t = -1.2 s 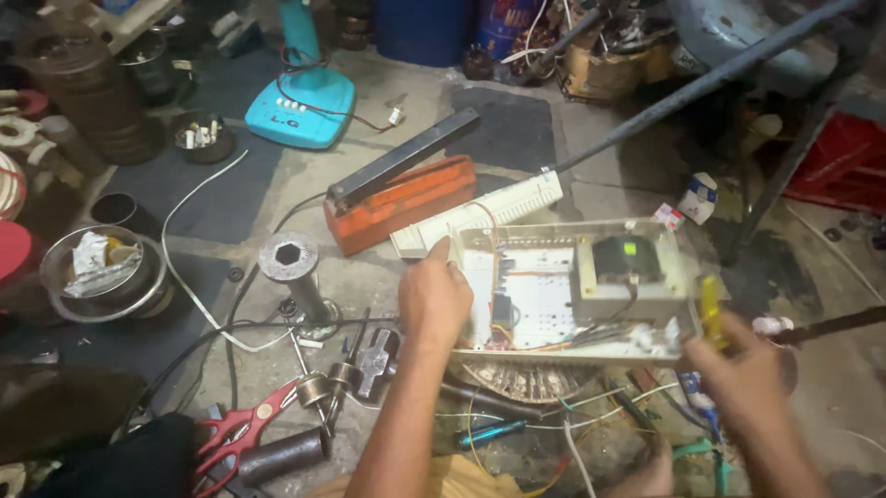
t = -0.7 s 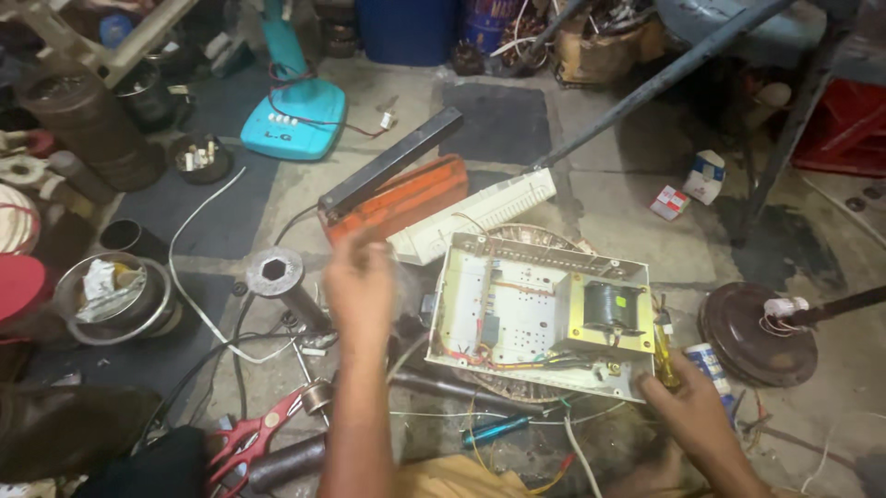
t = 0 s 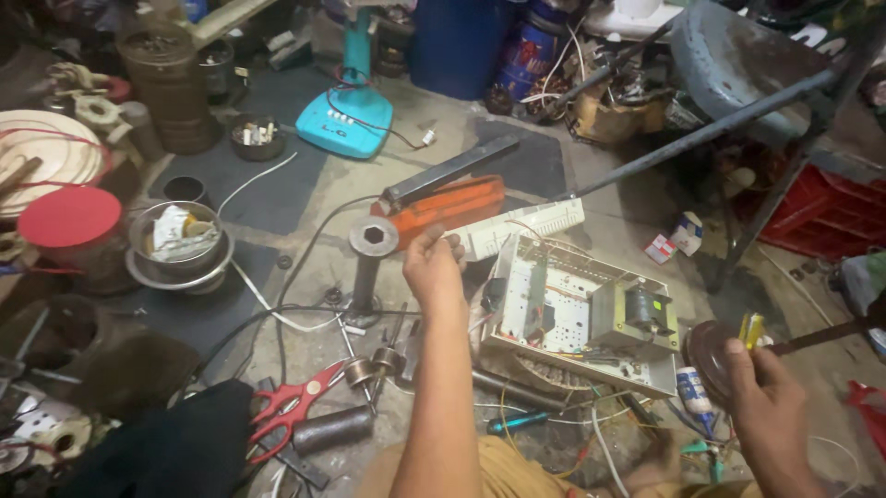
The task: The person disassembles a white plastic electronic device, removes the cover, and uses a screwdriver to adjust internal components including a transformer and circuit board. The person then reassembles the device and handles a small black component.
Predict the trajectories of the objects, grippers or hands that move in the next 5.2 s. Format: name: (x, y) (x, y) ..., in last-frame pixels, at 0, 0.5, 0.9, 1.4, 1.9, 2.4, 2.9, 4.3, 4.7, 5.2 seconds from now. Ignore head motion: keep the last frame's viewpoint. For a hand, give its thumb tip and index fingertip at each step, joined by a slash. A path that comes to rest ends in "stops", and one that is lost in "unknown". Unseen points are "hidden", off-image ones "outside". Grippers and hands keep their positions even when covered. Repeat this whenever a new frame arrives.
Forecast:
white plastic device housing with transformer: (584, 315) (584, 315) (584, 315) (584, 315) (562, 314) (615, 301) (673, 299) (848, 309) stops
yellow-handled screwdriver: (750, 332) (774, 390) (751, 397) (732, 411) (677, 386) (688, 366) hidden (848, 388) stops
thick white power cable: (469, 338) (469, 338) outside (448, 493) (428, 488) (548, 315) (758, 299) (698, 445) (685, 437) (692, 430)
left hand: (443, 243)/(441, 231) (422, 252)/(418, 239) (442, 292)/(439, 280) (447, 315)/(440, 308) (437, 321)/(444, 338) (570, 308)/(550, 308) (775, 296)/(724, 292) (817, 365)/(802, 353) (807, 373)/(795, 361) (809, 366)/(799, 346)
right hand: (734, 348)/(724, 356) (738, 377)/(749, 373) (732, 392)/(733, 391) (721, 411)/(718, 391) (668, 381)/(661, 362) (662, 375)/(656, 357) (596, 379)/(584, 371) (793, 368)/(790, 344) (796, 372)/(797, 346) (801, 367)/(809, 333)

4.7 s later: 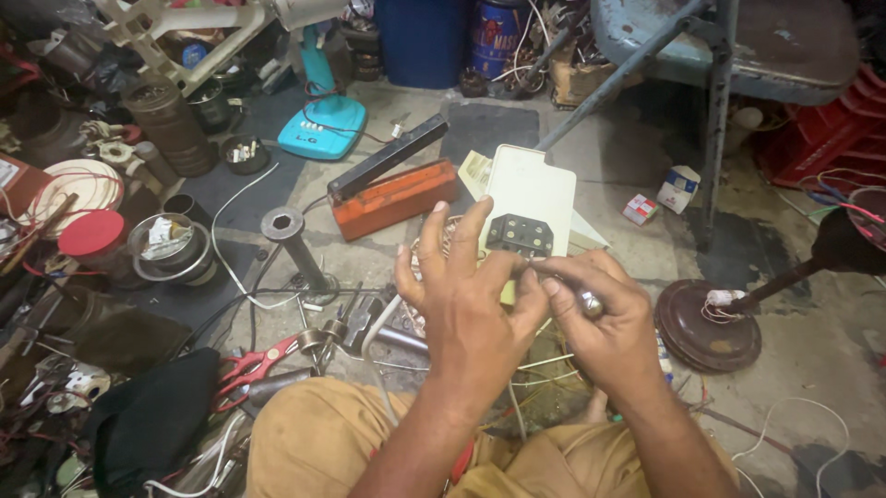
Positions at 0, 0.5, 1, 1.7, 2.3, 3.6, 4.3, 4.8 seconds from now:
yellow-handled screwdriver: (588, 300) (586, 297) (582, 310) (585, 309) (582, 315) (590, 295) (592, 295) (638, 283)
thick white power cable: (374, 332) (384, 328) (386, 318) (384, 314) (381, 317) (387, 321) (400, 323) (389, 320)
left hand: (533, 282)/(521, 272) (536, 276)/(527, 260) (536, 275)/(524, 272) (537, 287)/(522, 285) (530, 289)/(519, 288) (538, 273)/(522, 268) (529, 269)/(533, 221) (525, 263)/(519, 218)
right hand: (547, 286)/(541, 261) (547, 281)/(544, 248) (551, 283)/(540, 256) (552, 284)/(560, 262) (558, 290)/(540, 267) (564, 277)/(547, 249) (562, 283)/(550, 259) (655, 231)/(632, 221)

